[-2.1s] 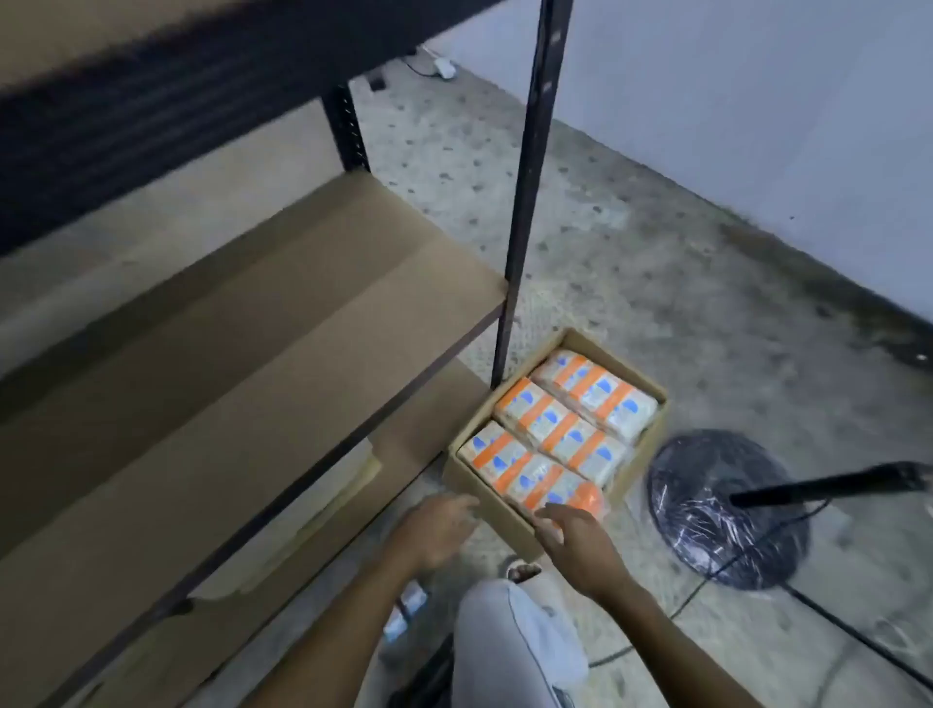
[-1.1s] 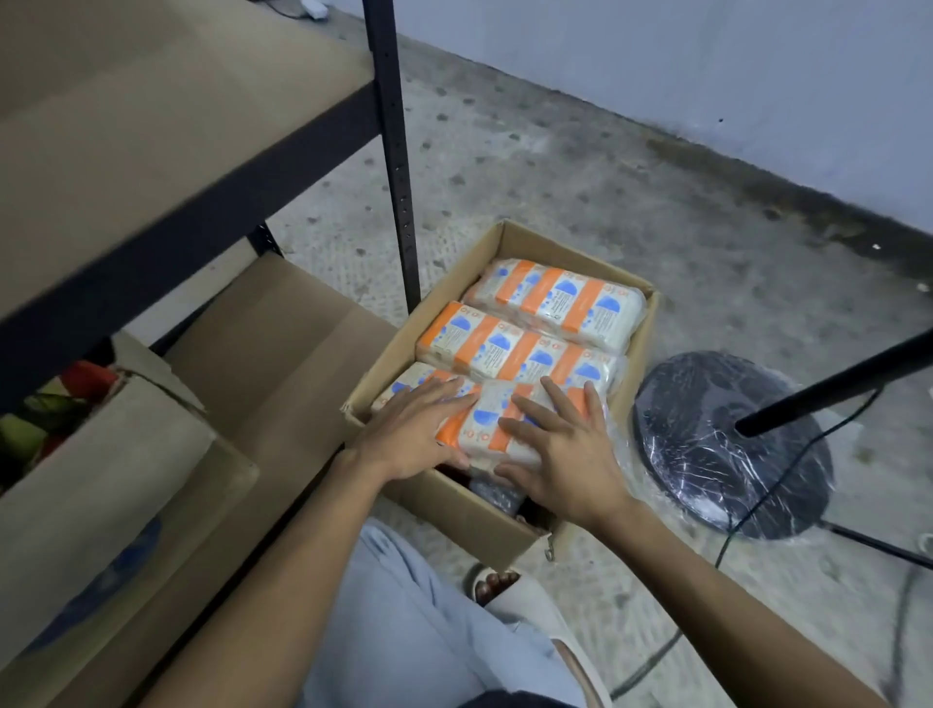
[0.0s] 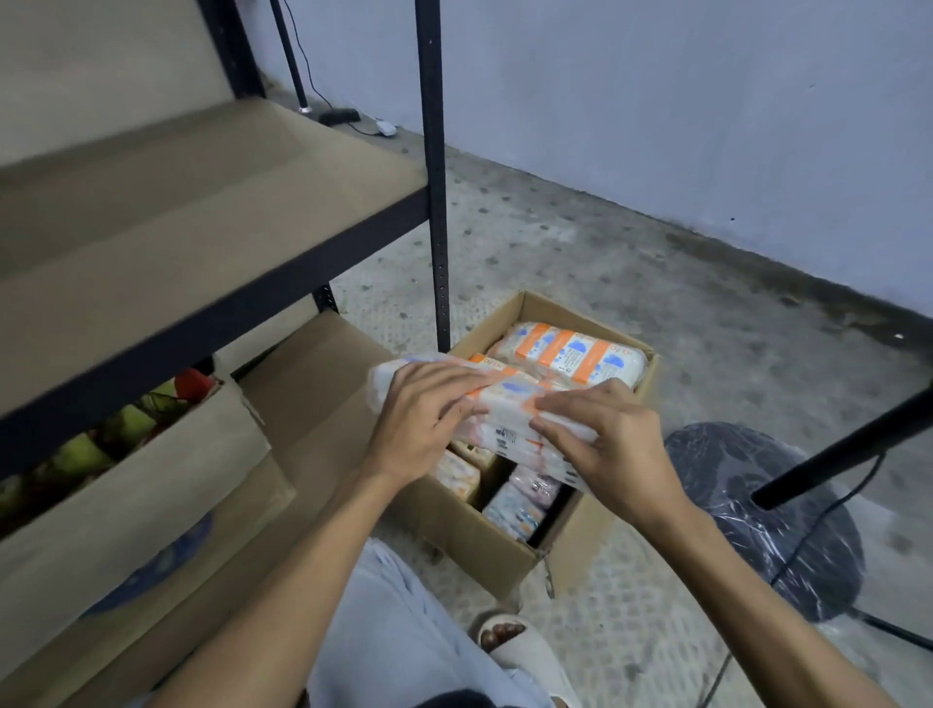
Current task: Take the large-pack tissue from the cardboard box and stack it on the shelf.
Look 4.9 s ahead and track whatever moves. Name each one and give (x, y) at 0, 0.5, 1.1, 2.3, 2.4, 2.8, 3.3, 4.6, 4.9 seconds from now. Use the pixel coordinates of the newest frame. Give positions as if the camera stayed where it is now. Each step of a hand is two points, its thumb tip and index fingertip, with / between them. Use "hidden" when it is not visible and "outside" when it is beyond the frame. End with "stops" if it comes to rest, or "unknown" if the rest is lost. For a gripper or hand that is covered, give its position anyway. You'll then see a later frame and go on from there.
large white and orange tissue pack: (488, 409) (406, 247) (257, 219) (202, 192) (207, 186) (264, 149) (297, 123) stops
left hand: (474, 393)/(493, 371) (336, 210)/(365, 178) (148, 194)/(180, 164) (134, 256)/(112, 230) (135, 255)/(116, 228) (196, 218)/(176, 196) (215, 201)/(194, 182) stops
right hand: (537, 419)/(535, 402) (434, 260)/(443, 222) (206, 221)/(220, 200) (191, 247)/(181, 175) (196, 238)/(188, 170) (254, 192)/(253, 130) (282, 152)/(283, 98) (279, 142)/(279, 80) (292, 155)/(284, 90)

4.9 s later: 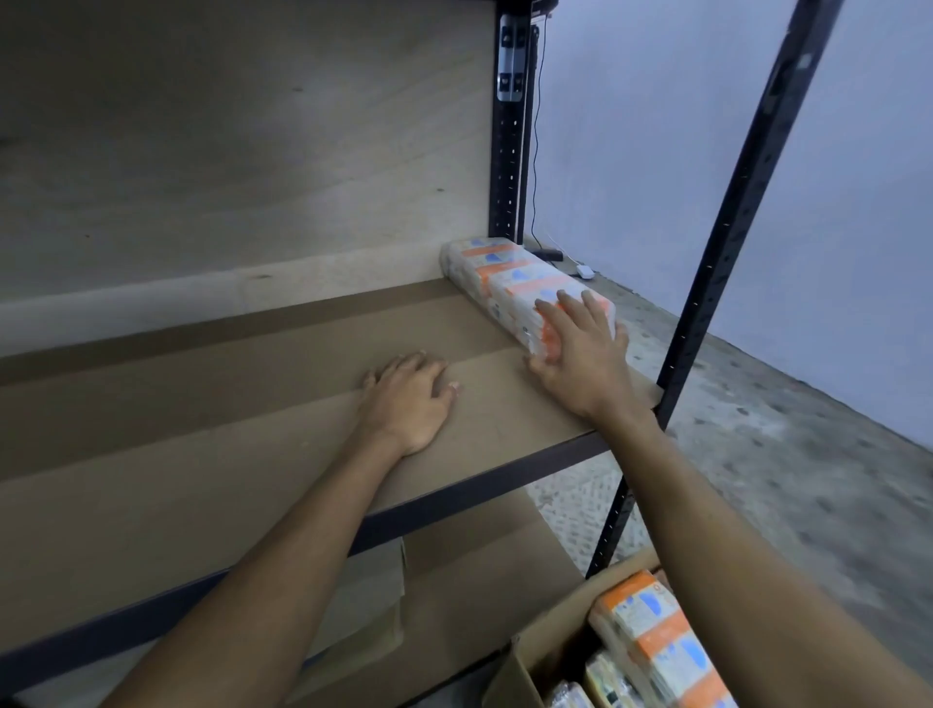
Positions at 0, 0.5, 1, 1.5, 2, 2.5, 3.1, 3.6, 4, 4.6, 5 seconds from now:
large white and orange tissue pack: (663, 645) (663, 645) (663, 645) (686, 665) (686, 676) (684, 678) (752, 605) (673, 456) (488, 387) (449, 361) (425, 373)
left hand: (455, 378)/(444, 356) (557, 458)/(565, 424) (693, 667)/(701, 621) outside/(699, 663) (668, 696)/(696, 654) (682, 688)/(696, 659) (756, 678)/(773, 633) (649, 531)/(681, 474) (413, 423)/(446, 380) (377, 395)/(342, 329) (373, 426)/(358, 386)
right hand: (530, 353)/(542, 299) (583, 485)/(588, 437) outside/(724, 666) outside/(721, 687) outside/(720, 679) outside/(728, 695) outside (742, 657)/(754, 548) (471, 491)/(476, 413) (373, 404)/(406, 358) (409, 477)/(444, 377)

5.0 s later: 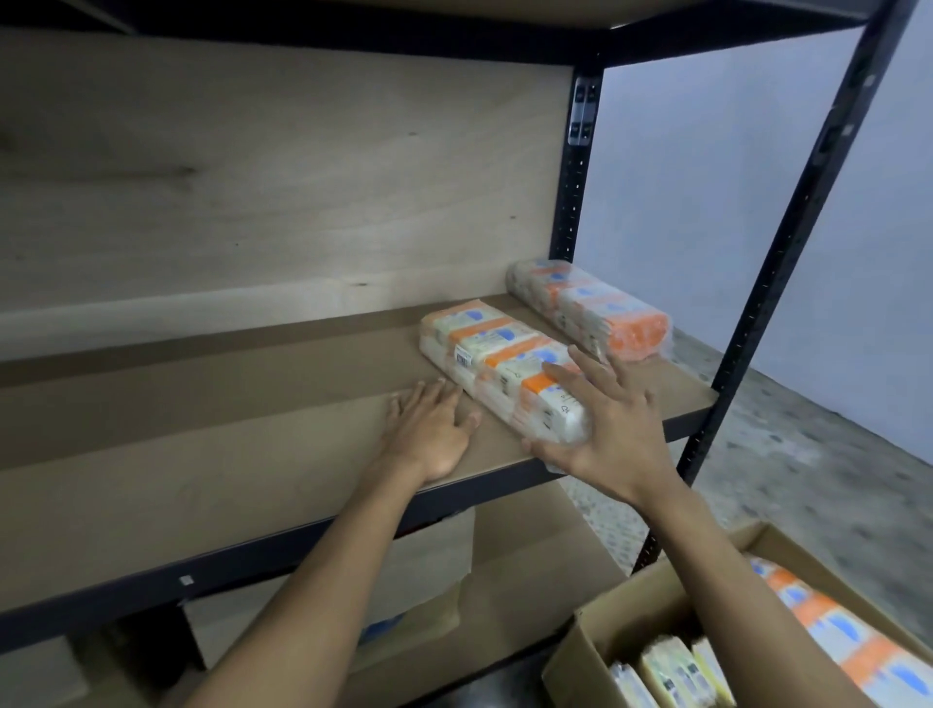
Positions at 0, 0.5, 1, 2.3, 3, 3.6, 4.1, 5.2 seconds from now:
large white and orange tissue pack: (507, 369) (498, 363) (513, 346) (583, 266) (581, 268) (591, 269) stops
left hand: (476, 406)/(456, 375) (477, 408)/(457, 376) (478, 407)/(458, 379) (531, 373)/(517, 350) (531, 374)/(517, 352) (531, 373)/(518, 352) (562, 397)/(553, 373) (797, 645)/(799, 602)
right hand: (525, 437)/(547, 364) (517, 419)/(533, 366) (537, 385)/(555, 348) (599, 294)/(615, 263) (592, 297)/(613, 262) (601, 298)/(623, 263) (650, 381)/(642, 360) (835, 672)/(842, 651)

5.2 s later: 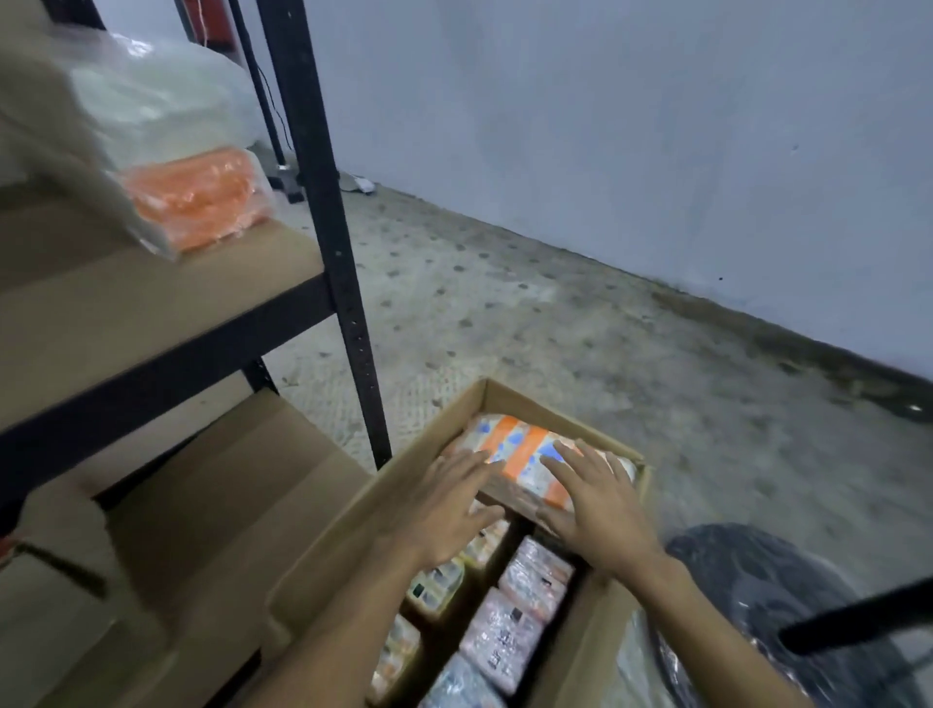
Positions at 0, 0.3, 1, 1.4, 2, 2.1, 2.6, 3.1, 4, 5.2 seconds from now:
large white and orange tissue pack: (536, 461) (542, 463) (534, 468) (525, 460) (344, 428) (234, 399) outside outside outside outside
left hand: (504, 501)/(505, 453) (526, 496)/(528, 440) (525, 474)/(523, 438) (516, 474)/(509, 422) (314, 467)/(326, 335) (198, 441)/(217, 299) outside outside outside outside
right hand: (537, 509)/(548, 478) (544, 514)/(553, 467) (547, 496)/(551, 467) (544, 500)/(550, 458) (388, 522)/(415, 397) (282, 504)/(324, 369) outside outside outside outside

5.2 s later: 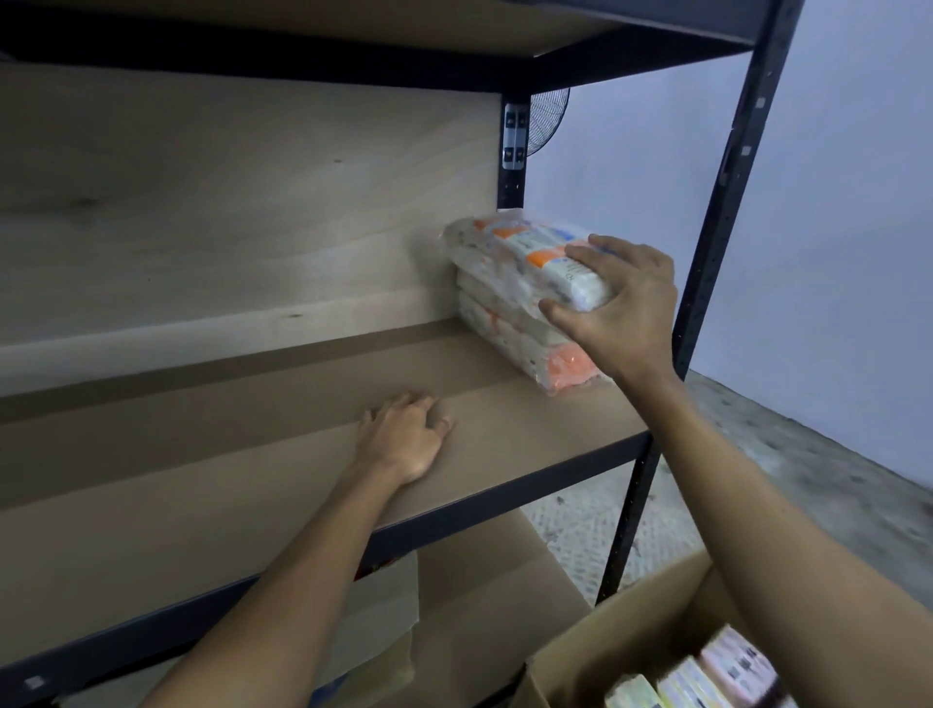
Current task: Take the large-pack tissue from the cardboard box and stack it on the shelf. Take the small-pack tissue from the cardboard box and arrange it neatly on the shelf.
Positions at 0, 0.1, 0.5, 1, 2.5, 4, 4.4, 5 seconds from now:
small yellow tissue pack: (634, 693) (634, 693) (634, 693) (634, 693) (634, 693) outside outside outside
left hand: (448, 412)/(433, 389) (460, 404)/(444, 384) (465, 401)/(454, 383) (466, 402)/(454, 383) (479, 418)/(465, 401) outside outside (625, 706)/(609, 698)
right hand: (544, 303)/(565, 249) (552, 290)/(574, 241) (542, 274)/(559, 233) (533, 267)/(550, 229) (564, 369)/(561, 340) outside/(612, 673) outside/(619, 681) outside/(639, 659)

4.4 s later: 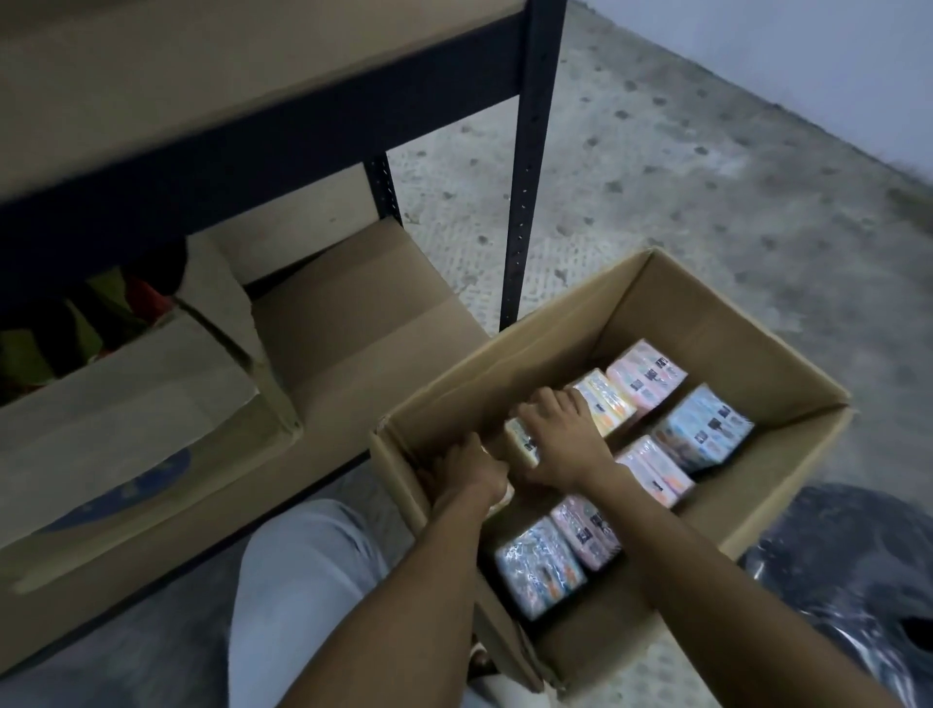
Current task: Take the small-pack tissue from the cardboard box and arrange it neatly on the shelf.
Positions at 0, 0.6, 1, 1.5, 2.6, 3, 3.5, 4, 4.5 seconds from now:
small yellow-orange tissue pack: (488, 493) (482, 479) (456, 479) (98, 690) hidden outside outside outside outside
small yellow tissue pack: (531, 442) (537, 443) (547, 429) (551, 459) hidden hidden outside hidden outside
left hand: (509, 461)/(478, 450) (502, 438)/(490, 430) (492, 422)/(483, 394) (288, 383)/(295, 291) unknown
right hand: (516, 465)/(512, 410) (537, 466)/(528, 390) (547, 448)/(552, 346) (567, 391)/(612, 145) outside outside outside outside outside

